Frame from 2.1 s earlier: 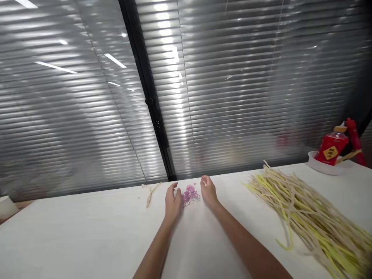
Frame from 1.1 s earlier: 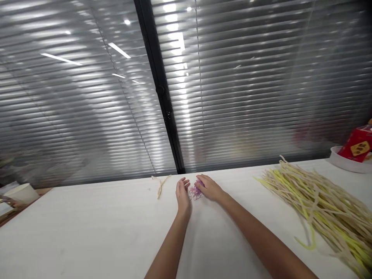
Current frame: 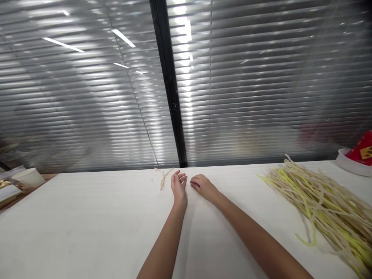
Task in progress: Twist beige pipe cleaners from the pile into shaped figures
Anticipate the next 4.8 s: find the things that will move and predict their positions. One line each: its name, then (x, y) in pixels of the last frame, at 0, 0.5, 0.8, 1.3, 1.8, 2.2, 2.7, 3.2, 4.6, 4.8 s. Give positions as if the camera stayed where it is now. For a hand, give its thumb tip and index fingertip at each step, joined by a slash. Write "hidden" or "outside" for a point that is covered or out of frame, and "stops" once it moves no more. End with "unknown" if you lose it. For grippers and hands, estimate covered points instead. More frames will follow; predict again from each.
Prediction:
bunch of pink and purple rubber bands: (195, 184) (193, 184) (204, 174) (205, 178) (159, 163) (148, 173) (148, 185) (150, 177) stops
left hand: (176, 173)/(179, 172) (180, 174)/(181, 172) (189, 176)/(190, 174) (194, 181)/(196, 183) (143, 171)/(142, 171) (145, 172)/(145, 172) (138, 175)/(140, 169) (148, 185)/(146, 183) unknown
right hand: (191, 184)/(189, 184) (192, 183)/(193, 185) (199, 172)/(202, 179) (205, 165)/(208, 171) (157, 157)/(156, 164) (143, 169)/(144, 173) (145, 168)/(144, 167) (198, 178)/(196, 173) (221, 182)/(217, 178) (265, 182)/(260, 177)

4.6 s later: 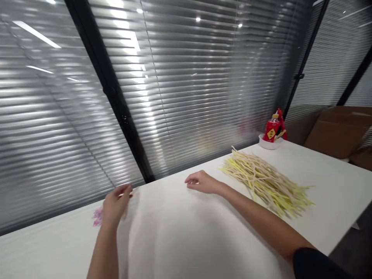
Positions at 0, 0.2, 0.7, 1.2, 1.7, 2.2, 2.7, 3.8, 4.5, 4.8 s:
beige pipe cleaner: hidden hidden hidden hidden (212, 163) (188, 189) (192, 188) (177, 191) (174, 193) (174, 193)
right hand: (188, 187)/(185, 185) (221, 174)/(218, 172) (250, 176)/(244, 172) (241, 176)/(238, 176) (214, 160)/(211, 162) (192, 188)/(189, 190) (194, 185)/(193, 185) (186, 195)/(186, 195) (184, 202)/(182, 198) (186, 197)/(183, 198)

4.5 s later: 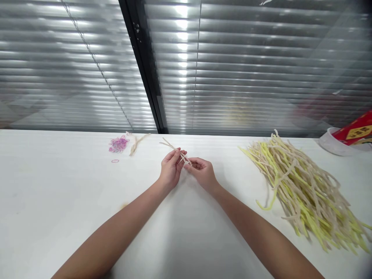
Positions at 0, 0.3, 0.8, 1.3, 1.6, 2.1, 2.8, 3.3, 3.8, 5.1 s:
beige pipe cleaner: (179, 153) (179, 152) (183, 154) (188, 161) (189, 161) (191, 161) (189, 163) (189, 161) (186, 160) (195, 158)
left hand: (179, 151)/(180, 150) (179, 151)/(180, 149) (181, 152)/(183, 152) (188, 158)/(188, 162) (188, 158)/(188, 162) (190, 159)/(191, 162) (187, 155)/(192, 153) (191, 159)/(193, 158) (185, 153)/(191, 155) (198, 164)/(194, 151)
right hand: (186, 166)/(186, 160) (190, 161)/(188, 160) (188, 167)/(190, 156) (189, 167)/(188, 161) (190, 164)/(189, 160) (192, 163)/(191, 161) (189, 165)/(189, 165) (187, 165)/(190, 168) (188, 163)/(185, 163) (313, 153)/(312, 149)

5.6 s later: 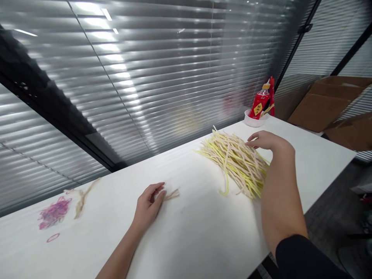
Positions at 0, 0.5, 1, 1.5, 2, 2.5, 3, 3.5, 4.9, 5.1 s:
beige pipe cleaner: (248, 145) (254, 137) (267, 112) (203, 130) (172, 132) (165, 169) (153, 186) (154, 188) (157, 191) (154, 194)
beige pipe cleaner: hidden hidden hidden (193, 143) (205, 196) stops
left hand: (165, 192)/(165, 185) (165, 192)/(165, 185) (165, 192)/(166, 185) (166, 194)/(166, 185) (149, 185)/(154, 180) (143, 184)/(146, 178) (145, 186)/(143, 184) (149, 188)/(143, 190) (154, 189)/(158, 182) (153, 187)/(157, 181)
right hand: (248, 146)/(249, 143) (255, 138)/(251, 135) (275, 119)/(271, 116) (216, 140)/(212, 134) (188, 149)/(179, 138) (163, 170)/(162, 170) (158, 185)/(157, 185) (160, 182)/(158, 185) (156, 194)/(157, 192) (156, 193)/(155, 191)

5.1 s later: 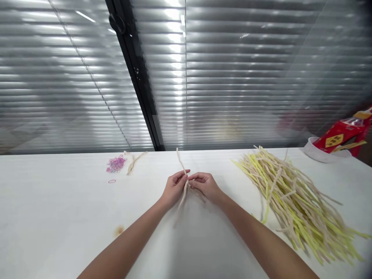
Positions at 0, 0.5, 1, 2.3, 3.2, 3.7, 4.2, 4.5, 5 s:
beige pipe cleaner: (187, 181) (188, 180) (189, 180) (193, 181) (195, 182) (195, 180) (193, 181) stops
left hand: (189, 175)/(190, 171) (189, 177)/(191, 174) (190, 179)/(189, 178) (193, 182)/(196, 175) (193, 183)/(191, 183) (193, 183)/(193, 185) (190, 179)/(191, 179) (191, 177)/(193, 182) (194, 182)/(193, 185)
right hand: (190, 182)/(188, 180) (188, 183)/(191, 181) (190, 181)/(191, 182) (194, 178)/(194, 178) (196, 173)/(199, 176) (198, 172)/(200, 175) (194, 176)/(193, 177) (194, 176)/(194, 177) (192, 178)/(194, 182)

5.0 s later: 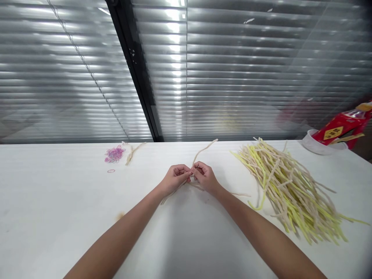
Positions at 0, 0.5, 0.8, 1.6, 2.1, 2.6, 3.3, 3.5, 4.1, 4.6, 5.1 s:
left hand: (193, 172)/(192, 176) (193, 172)/(191, 176) (192, 171)/(191, 175) (193, 172)/(191, 175) (193, 171)/(192, 175) (185, 168)/(187, 163) (176, 158)/(183, 158) (176, 157)/(183, 157) (179, 161)/(185, 157) (183, 163)/(185, 163) (188, 169)/(187, 169)
right hand: (192, 169)/(193, 172) (193, 167)/(193, 172) (193, 166)/(193, 171) (192, 168)/(193, 172) (194, 165)/(192, 167) (201, 159)/(201, 163) (193, 176)/(198, 181) (193, 178)/(198, 182) (201, 163)/(201, 170) (198, 162)/(200, 160) (197, 164)/(195, 162)

